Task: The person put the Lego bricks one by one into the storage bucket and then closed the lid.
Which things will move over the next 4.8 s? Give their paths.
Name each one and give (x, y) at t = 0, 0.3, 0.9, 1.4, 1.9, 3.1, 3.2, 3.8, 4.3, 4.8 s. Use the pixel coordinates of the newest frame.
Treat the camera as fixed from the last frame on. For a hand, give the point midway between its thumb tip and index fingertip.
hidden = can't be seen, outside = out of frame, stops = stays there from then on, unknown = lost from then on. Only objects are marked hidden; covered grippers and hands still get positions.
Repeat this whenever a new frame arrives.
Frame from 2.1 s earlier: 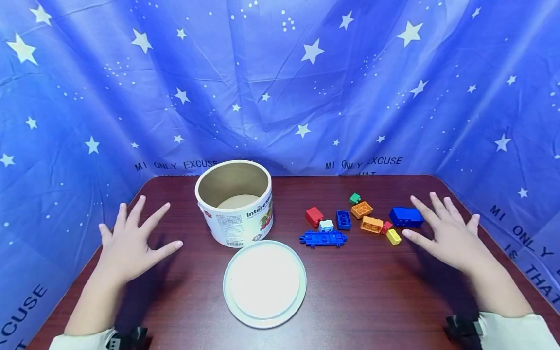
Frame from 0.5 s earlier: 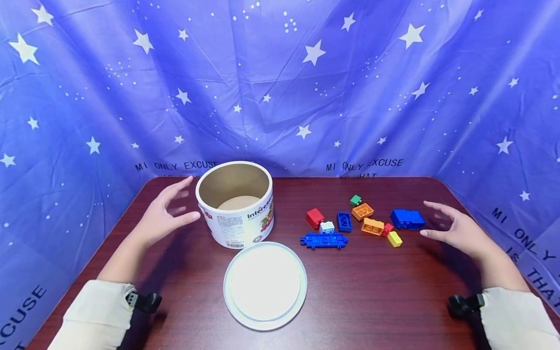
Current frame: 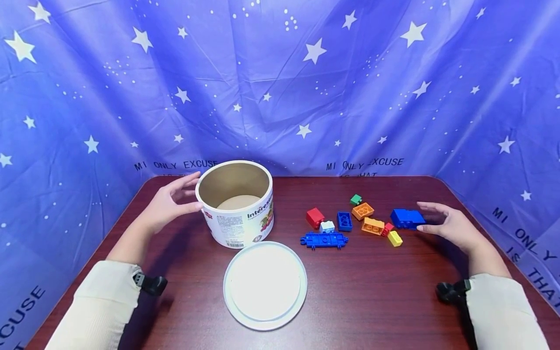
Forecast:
blue square brick: (416, 219) (416, 219) (418, 219) (419, 212) (411, 206) (368, 189) (365, 189) (338, 176) (314, 168) (292, 165)
right hand: (424, 216) (420, 217) (425, 219) (428, 212) (420, 205) (375, 188) (371, 186) (346, 173) (322, 166) (298, 162)

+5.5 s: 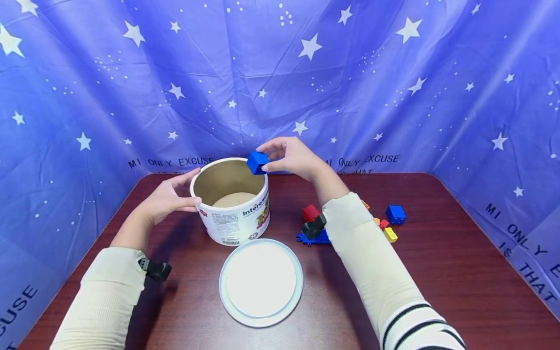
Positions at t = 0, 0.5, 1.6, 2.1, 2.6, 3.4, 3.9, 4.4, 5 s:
blue square brick: (257, 162) (247, 170) hidden hidden hidden hidden hidden hidden hidden
right hand: (263, 160) (252, 167) (262, 168) (278, 170) (293, 176) (325, 185) (354, 187) (381, 187) (402, 193)

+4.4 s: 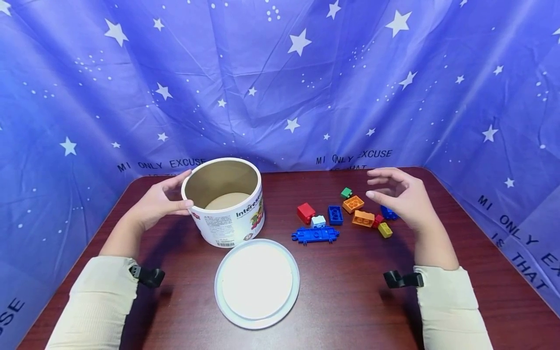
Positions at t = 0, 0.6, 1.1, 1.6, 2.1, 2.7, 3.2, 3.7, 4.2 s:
blue square brick: (389, 213) (389, 213) (389, 213) (389, 213) (389, 213) (390, 209) (392, 207) (392, 197) (386, 191)
right hand: (374, 184) (395, 189) (408, 195) (407, 201) (402, 206) (396, 208) (399, 206) (400, 197) (393, 192)

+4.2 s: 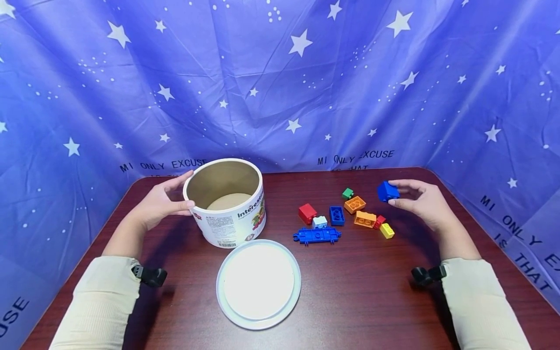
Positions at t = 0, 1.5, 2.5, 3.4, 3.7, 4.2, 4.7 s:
blue square brick: (388, 192) (353, 173) (314, 165) (281, 166) (267, 168) (252, 168) (239, 172)
right hand: (395, 192) (359, 172) (319, 166) (285, 167) (271, 168) (255, 168) (241, 171)

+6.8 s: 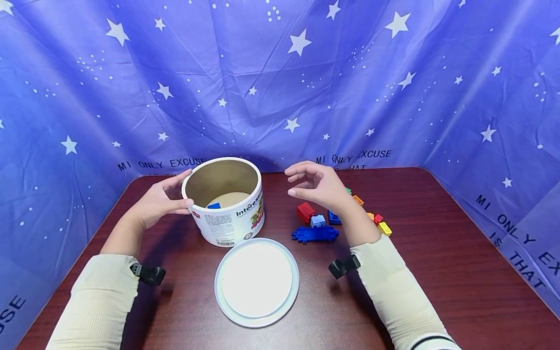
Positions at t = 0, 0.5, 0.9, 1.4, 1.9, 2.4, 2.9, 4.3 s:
right hand: (292, 183) (313, 186) (329, 190) (349, 197) (363, 202) (374, 206) (384, 212) (392, 228)

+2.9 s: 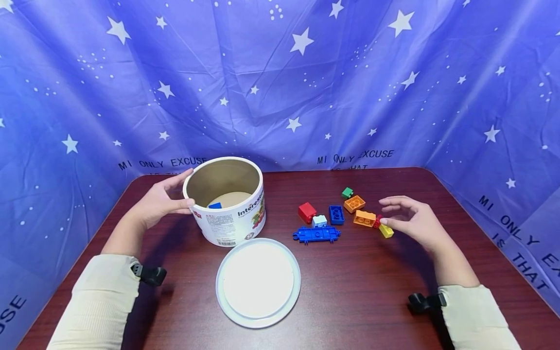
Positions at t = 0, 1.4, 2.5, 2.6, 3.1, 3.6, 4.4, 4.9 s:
small yellow brick: (386, 230) (388, 228) (377, 205) (374, 204) (359, 195) (336, 187) (293, 170) (265, 165)
right hand: (387, 212) (394, 228) (383, 205) (380, 204) (363, 196) (340, 187) (297, 170) (268, 166)

